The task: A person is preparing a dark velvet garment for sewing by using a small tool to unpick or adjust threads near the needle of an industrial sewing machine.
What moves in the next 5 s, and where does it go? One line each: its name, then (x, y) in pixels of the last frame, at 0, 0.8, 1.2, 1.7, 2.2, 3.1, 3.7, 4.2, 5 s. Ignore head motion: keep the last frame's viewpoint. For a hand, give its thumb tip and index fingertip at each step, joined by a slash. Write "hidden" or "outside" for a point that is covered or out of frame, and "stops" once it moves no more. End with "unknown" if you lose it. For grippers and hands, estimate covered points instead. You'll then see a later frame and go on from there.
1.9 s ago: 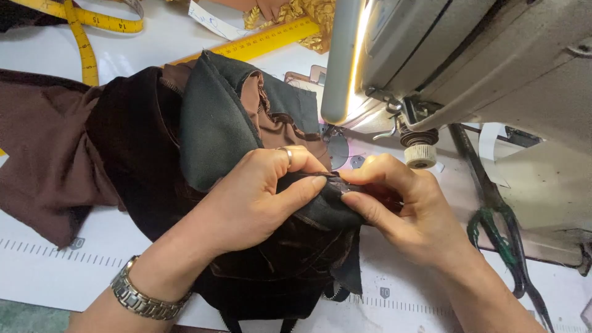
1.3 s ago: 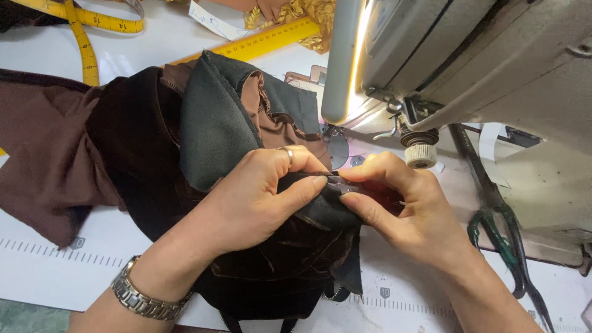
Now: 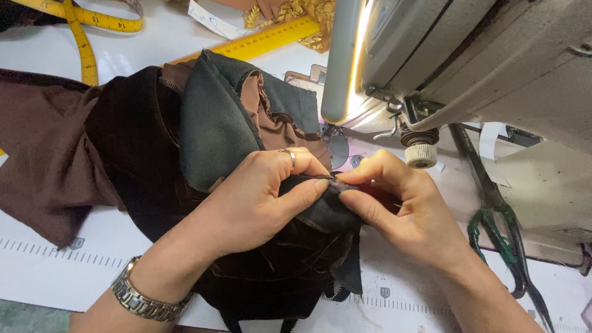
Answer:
dark velvet garment with brown lining: (217, 171) (218, 174) (222, 173) (227, 169) (222, 174) (223, 180) stops
red thread snips: (368, 191) (391, 189) (400, 188) (394, 185) stops
left hand: (327, 184)/(333, 190) (326, 186)/(331, 192) (327, 184)/(329, 186) (322, 192)/(319, 191) (319, 190)/(318, 190) (319, 194)/(318, 197) (320, 196)/(324, 201) (321, 198)/(323, 199) (326, 202)/(326, 201)
right hand: (347, 198)/(345, 187) (366, 188)/(359, 179) (379, 196)/(381, 180) (349, 176)/(344, 186) (348, 183)/(346, 193) (347, 187)/(345, 195) (354, 186)/(350, 198) (356, 188)/(351, 197) (351, 194)/(346, 205)

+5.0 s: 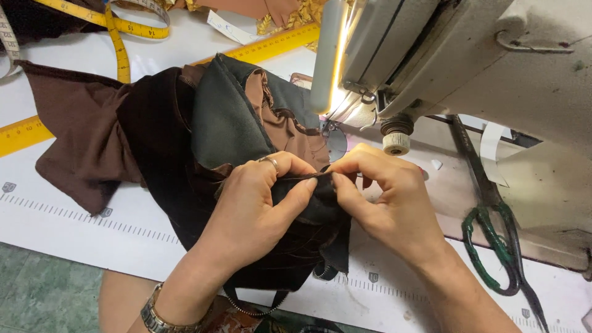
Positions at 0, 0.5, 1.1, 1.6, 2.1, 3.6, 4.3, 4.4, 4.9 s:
left hand: (312, 181)/(315, 182) (310, 181)/(312, 183) (312, 184)/(314, 186) (314, 173)/(299, 193) (313, 177)/(310, 191) (316, 182)/(310, 191) (307, 191)/(299, 190) (303, 190)/(299, 193) (307, 186)/(302, 189)
right hand: (335, 175)/(331, 185) (336, 183)/(336, 190) (330, 188)/(327, 186) (333, 183)/(333, 184) (343, 178)/(333, 191) (325, 189)/(327, 197) (318, 195)/(317, 200) (317, 196)/(316, 202) (319, 194)/(325, 200)

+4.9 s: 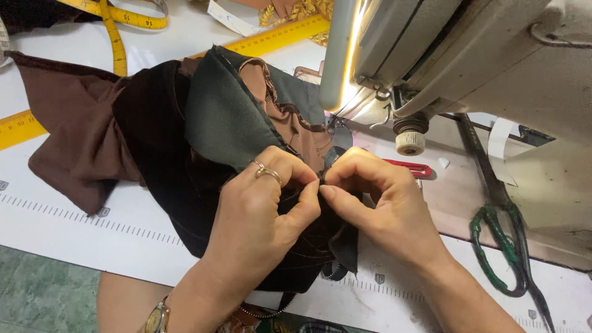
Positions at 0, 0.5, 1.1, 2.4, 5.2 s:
dark velvet garment with brown lining: (225, 161) (225, 161) (240, 174) (234, 150) hidden
left hand: (311, 182)/(306, 185) (305, 170)/(306, 177) (261, 145)/(268, 141) (285, 206)/(269, 200) unknown
right hand: (323, 191)/(329, 197) (334, 187)/(336, 198) (355, 184)/(343, 153) (421, 166)/(422, 170) outside

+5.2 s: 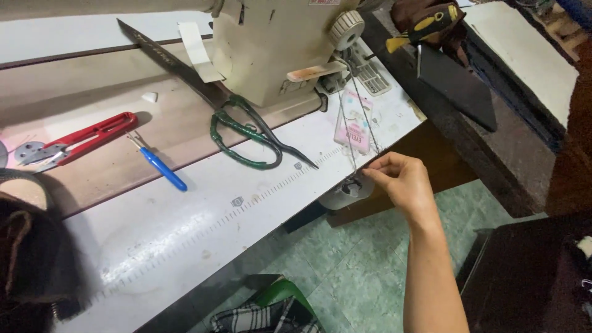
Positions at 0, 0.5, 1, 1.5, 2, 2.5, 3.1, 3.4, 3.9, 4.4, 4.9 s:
right hand: (362, 170)/(367, 176) (378, 191)/(375, 186) (347, 163)/(343, 169) (103, 235)/(72, 203) (47, 237)/(26, 216) (31, 243)/outside outside outside outside outside outside

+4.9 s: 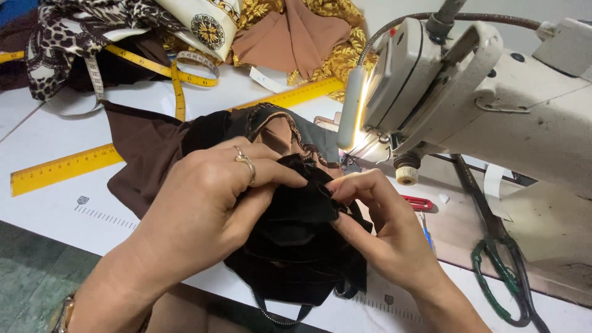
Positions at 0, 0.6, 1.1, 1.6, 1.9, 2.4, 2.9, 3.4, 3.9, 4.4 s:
dark velvet garment with brown lining: (264, 203) (260, 199) (262, 194) (257, 194) (256, 193) (262, 195) (257, 193) (256, 194) (255, 196) (261, 197)
left hand: (271, 184)/(301, 181) (287, 192)/(306, 175) (292, 204)/(311, 198) (298, 214)/(305, 204) (295, 211)/(302, 201) (301, 200)/(309, 155) (306, 204)/(297, 183) (294, 196)/(299, 185) (299, 207)/(303, 186) (324, 174)/(324, 171)
right hand: (333, 215)/(342, 203) (319, 229)/(318, 215) (335, 226)/(331, 223) (330, 229)/(326, 222) (336, 243)/(334, 222) (346, 230)/(339, 219) (330, 225)/(340, 229) (332, 221)/(340, 224) (329, 221)/(342, 224) (339, 204)/(348, 204)

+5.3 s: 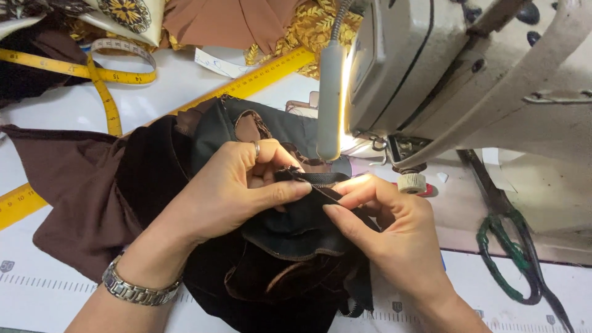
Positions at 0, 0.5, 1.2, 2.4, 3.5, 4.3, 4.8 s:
dark velvet garment with brown lining: (236, 213) (238, 217) (254, 219) (247, 225) (246, 224) (250, 229) (244, 231)
left hand: (308, 189)/(302, 186) (314, 194)/(309, 197) (315, 185)/(306, 183) (328, 209)/(325, 209) (324, 213)/(318, 211) (342, 203)/(327, 208) (345, 199)/(314, 210)
right hand: (331, 210)/(340, 215) (328, 216)/(343, 217) (335, 212)/(353, 204) (330, 216)/(340, 204) (340, 222)/(347, 226) (329, 247)/(345, 226) (320, 252)/(320, 242)

